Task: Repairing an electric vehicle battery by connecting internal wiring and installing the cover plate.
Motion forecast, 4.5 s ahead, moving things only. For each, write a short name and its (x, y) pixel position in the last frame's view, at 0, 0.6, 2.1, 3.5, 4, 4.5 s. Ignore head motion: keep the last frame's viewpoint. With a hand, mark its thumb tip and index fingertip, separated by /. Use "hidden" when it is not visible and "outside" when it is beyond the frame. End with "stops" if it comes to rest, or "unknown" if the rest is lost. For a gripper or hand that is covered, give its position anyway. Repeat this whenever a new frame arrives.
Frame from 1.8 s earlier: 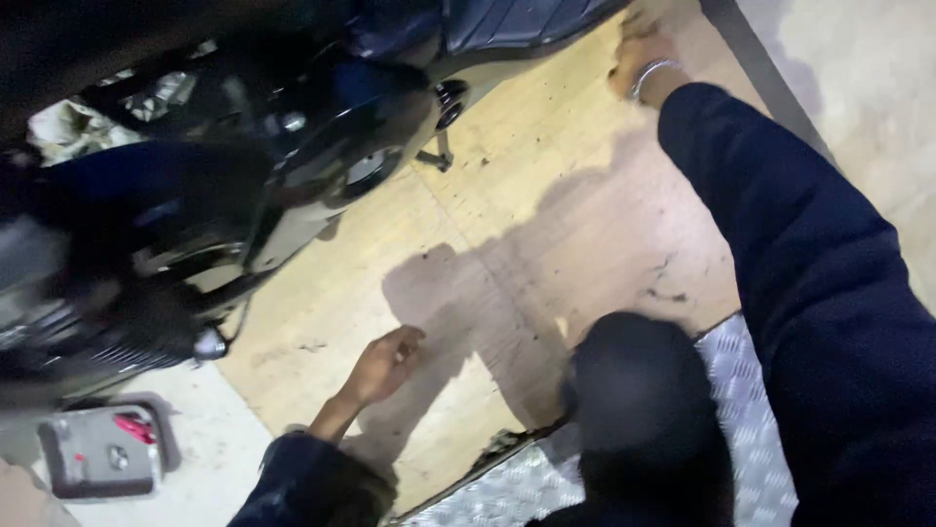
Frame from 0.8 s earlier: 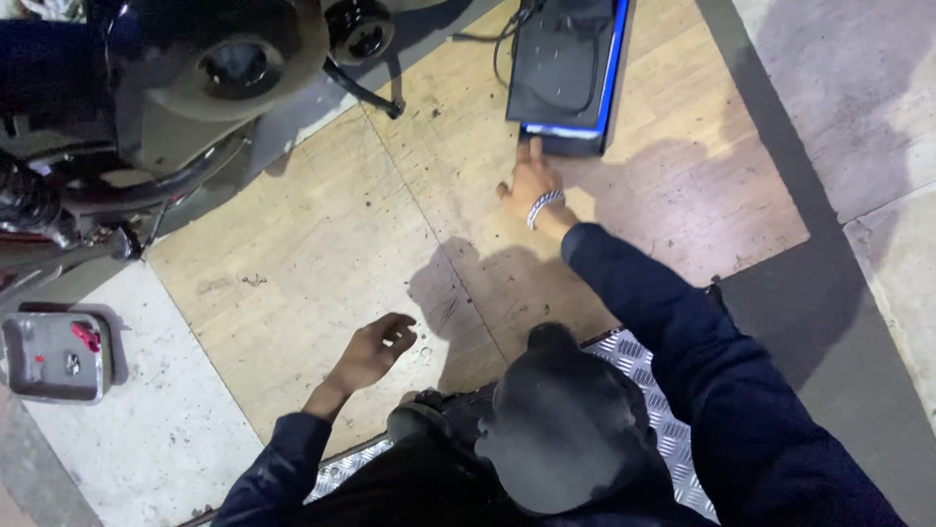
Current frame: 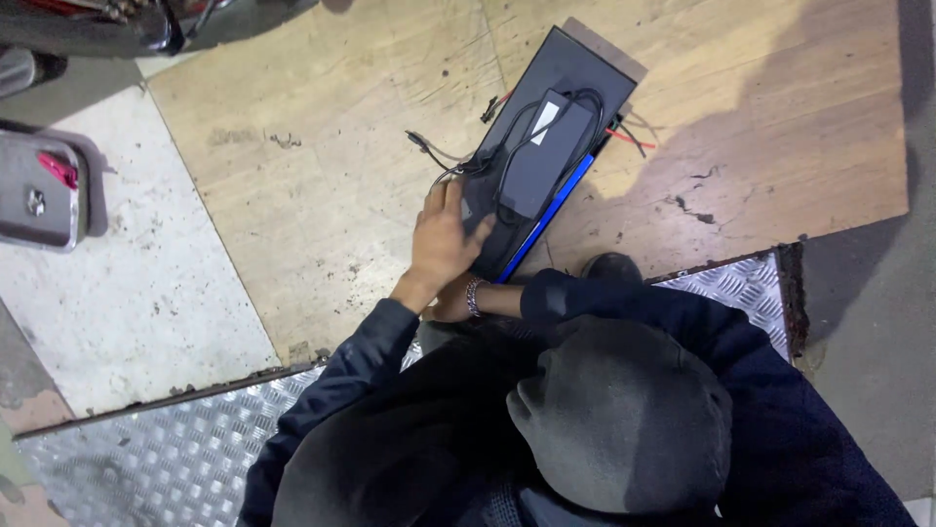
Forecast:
black case with blue battery pack: (553, 168) (534, 162) (525, 171) stops
black rectangular cover plate: (541, 146) (525, 146) (516, 154) (730, 160) (755, 130) (745, 123)
black charger with power cord: (544, 154) (532, 150) (255, 224) (256, 204) stops
black socket with red and black leads: (626, 138) (609, 142) (577, 109) (577, 109) (588, 99) (492, 43)
left hand: (491, 222)/(464, 181) (529, 202)/(494, 147) (293, 238)/(227, 224) (498, 183)/(494, 172) (556, 89)/(542, 81) (468, 34)/(458, 42)
right hand: (432, 308)/(449, 291) (463, 328)/(470, 313) (577, 175)/(572, 169) (718, 227)/(726, 246) (730, 189)/(743, 200) (745, 217)/(743, 219)

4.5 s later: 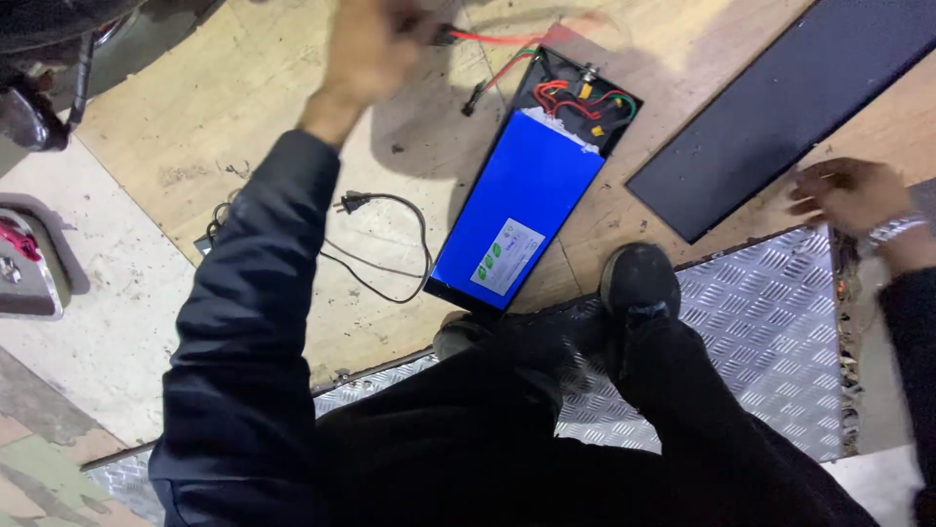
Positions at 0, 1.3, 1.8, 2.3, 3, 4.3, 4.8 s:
black case with blue battery pack: (526, 183) (515, 181) (514, 169) stops
black socket with red and black leads: (468, 35) (341, 10) stops
left hand: (435, 23)/(424, 34) (469, 73)/(470, 67) (488, 63)/(489, 52) (517, 41)/(528, 22) (531, 51)/(536, 36) (555, 68)/(554, 39) (558, 69)/(558, 34)
right hand: (797, 185)/(793, 186) (555, 102)/(564, 56) (548, 83)/(566, 79) (578, 110)/(583, 107) (594, 94)/(609, 127) (592, 94)/(605, 95) (594, 94)/(608, 96)

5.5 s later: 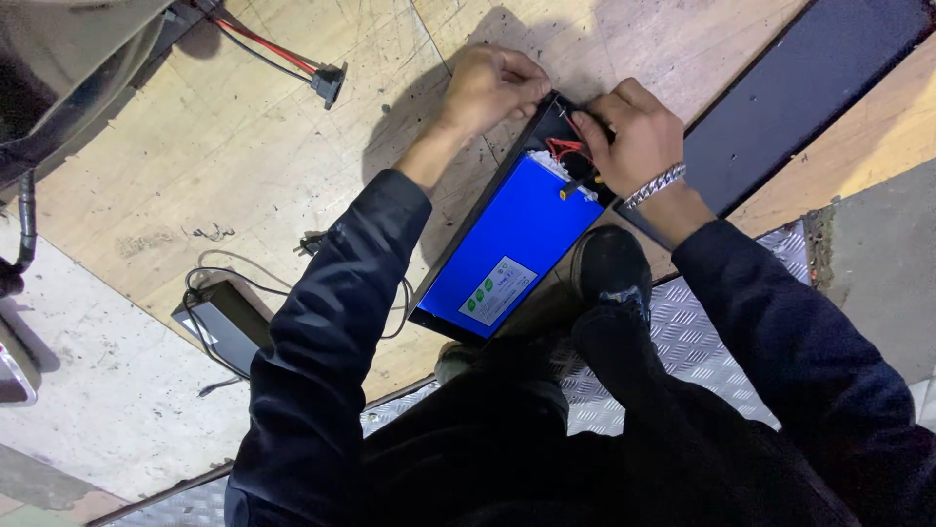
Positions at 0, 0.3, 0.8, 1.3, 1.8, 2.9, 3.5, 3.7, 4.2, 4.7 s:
black case with blue battery pack: (512, 222) (513, 221) (517, 221) (518, 226) (515, 229) (523, 233) (489, 261) stops
left hand: (548, 87)/(545, 88) (551, 94)/(544, 89) (551, 105)/(550, 90) (555, 87)/(553, 84) (552, 129)/(545, 94) (492, 131)/(490, 103) (413, 199)/(394, 184) (423, 226)/(404, 213) (430, 222)/(396, 198) (431, 222)/(398, 196)
right hand: (578, 115)/(592, 114) (576, 114)/(587, 113) (576, 113)/(588, 110) (576, 116)/(586, 111) (575, 117)/(587, 115) (542, 175)/(544, 166) (425, 213)/(431, 199) (434, 215)/(432, 213) (425, 186)/(426, 183) (411, 179)/(419, 179)

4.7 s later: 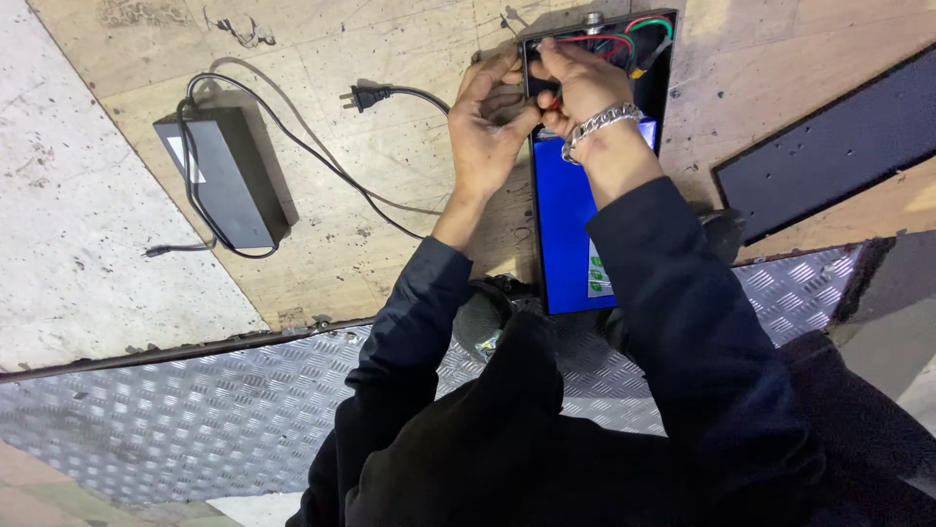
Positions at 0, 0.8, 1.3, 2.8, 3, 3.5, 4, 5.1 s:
right hand: (541, 38)/(540, 47) (537, 46)/(546, 54) (524, 51)/(529, 51) (529, 49)/(534, 53) stops

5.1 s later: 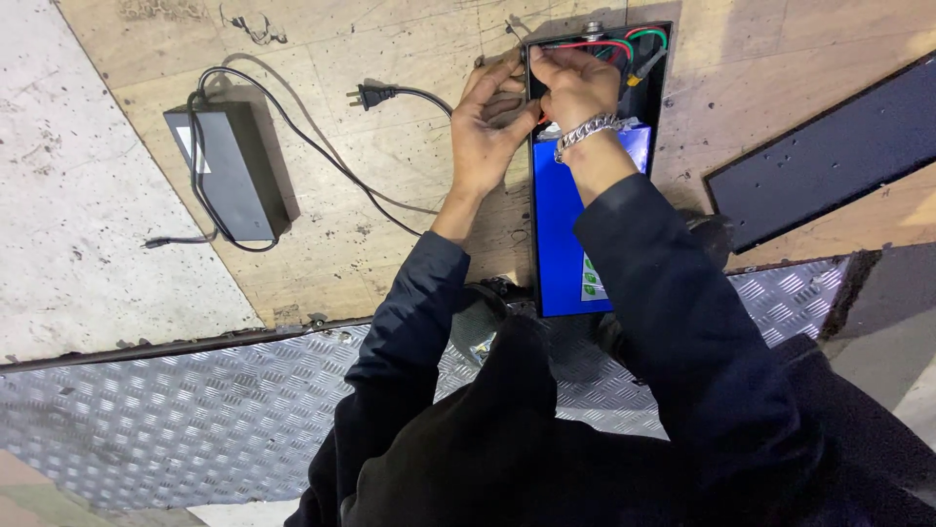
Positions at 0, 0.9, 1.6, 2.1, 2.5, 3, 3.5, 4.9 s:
black case with blue battery pack: (588, 174) (592, 168) (598, 147) (600, 150) (597, 152) (599, 154) (597, 159) (600, 166)
left hand: (538, 106)/(520, 60) (525, 62)/(523, 41) (530, 54)/(535, 30) (534, 52)/(532, 33) (535, 38)/(529, 43) (525, 40)/(526, 30) (530, 49)/(528, 40) (536, 49)/(536, 36)
right hand: (530, 46)/(538, 60) (547, 47)/(543, 54) (543, 44)/(547, 68) (545, 43)/(553, 69) (542, 42)/(552, 69) (548, 47)/(556, 71) (544, 43)/(555, 74) (557, 66)/(551, 63)

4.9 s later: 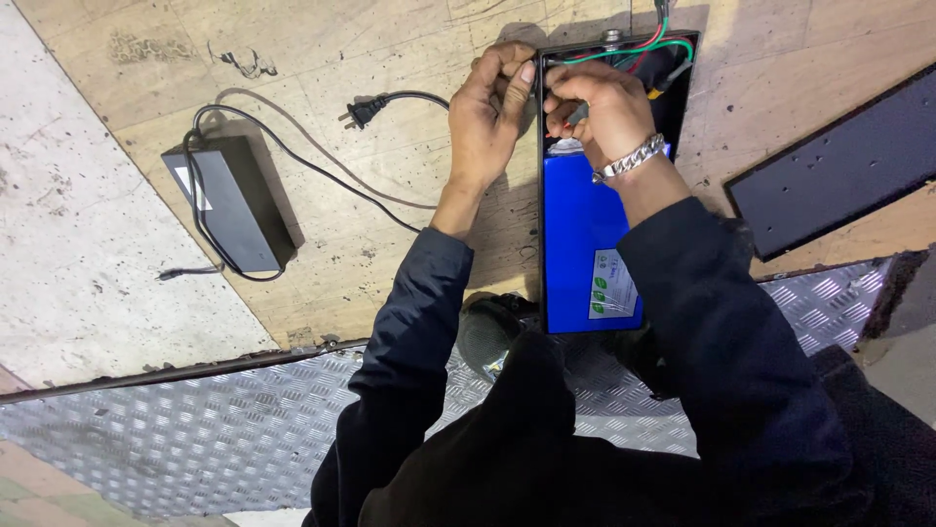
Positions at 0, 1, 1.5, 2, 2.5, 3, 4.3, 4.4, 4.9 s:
right hand: (553, 84)/(547, 81) (544, 68)/(553, 79) (542, 66)/(552, 78) (597, 100)/(607, 67) (655, 51)/(681, 26) (619, 73)/(609, 68) (549, 49)/(549, 69) (545, 50)/(548, 66) (549, 62)/(553, 67)

